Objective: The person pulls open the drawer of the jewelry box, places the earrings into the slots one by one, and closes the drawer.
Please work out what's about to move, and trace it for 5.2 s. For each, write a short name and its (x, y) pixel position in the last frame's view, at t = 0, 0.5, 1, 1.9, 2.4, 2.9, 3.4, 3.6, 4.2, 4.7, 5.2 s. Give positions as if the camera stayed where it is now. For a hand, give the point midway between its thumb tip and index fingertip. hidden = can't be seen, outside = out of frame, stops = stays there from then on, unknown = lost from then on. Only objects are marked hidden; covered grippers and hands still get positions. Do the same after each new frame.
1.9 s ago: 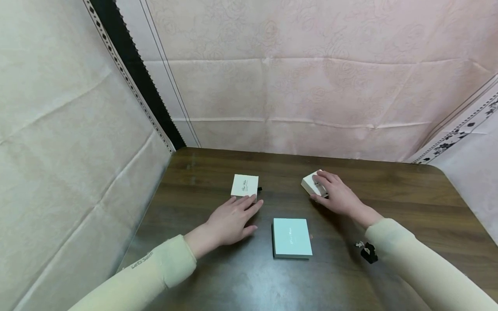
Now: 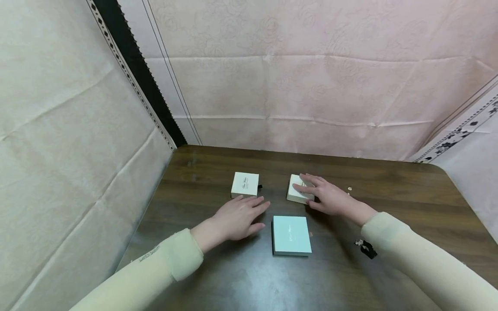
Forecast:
left hand: (265, 215) (269, 213) (275, 209) (295, 198) (302, 193) stops
right hand: (299, 193) (299, 195) (298, 194) (314, 190) (319, 191) (319, 192) (319, 192) (319, 192) (318, 191) (314, 189) (311, 188)

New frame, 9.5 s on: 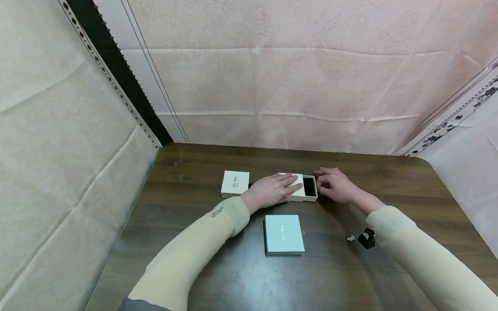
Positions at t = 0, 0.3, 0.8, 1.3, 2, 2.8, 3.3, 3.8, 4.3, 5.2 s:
small white stud earring: hidden hidden (339, 190) (339, 190) hidden hidden (314, 184) (308, 185) stops
right hand: (317, 190) (321, 184) (334, 184) (338, 190) (337, 192) (325, 188) (314, 185) (309, 185) stops

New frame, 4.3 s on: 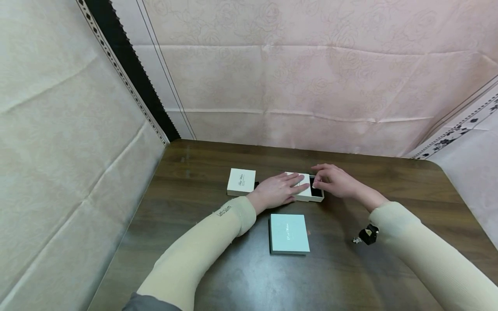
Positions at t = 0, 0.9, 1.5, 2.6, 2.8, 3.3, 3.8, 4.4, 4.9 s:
right hand: (312, 186) (313, 184) (313, 185) (317, 179) (323, 176) (341, 181) (347, 184) stops

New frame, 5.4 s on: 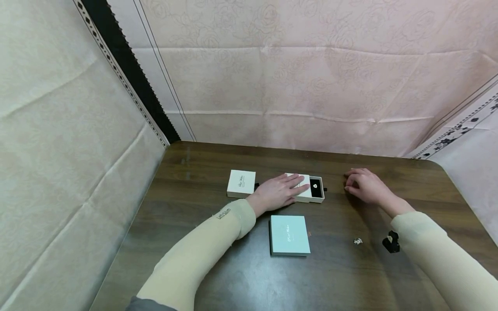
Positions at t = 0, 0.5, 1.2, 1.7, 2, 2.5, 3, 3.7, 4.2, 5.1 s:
small white stud earring: hidden hidden hidden hidden (341, 192) (341, 192) (340, 192) (334, 190) (324, 188) (316, 192)
right hand: (346, 189) (341, 191) (337, 192) (337, 191) (339, 190) (340, 189) (339, 192) (333, 190) (323, 186) (315, 190)

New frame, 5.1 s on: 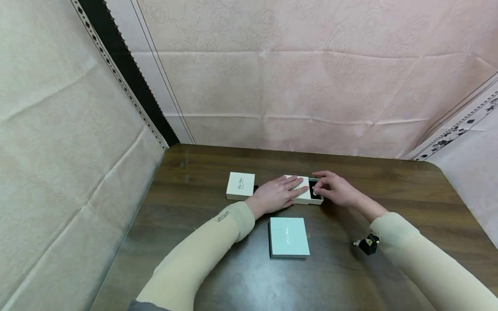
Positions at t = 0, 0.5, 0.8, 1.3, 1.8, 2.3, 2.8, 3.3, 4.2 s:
right hand: (314, 192) (313, 193) (313, 193) (315, 191) (315, 191) (316, 190) (315, 190) (316, 191) (323, 186)

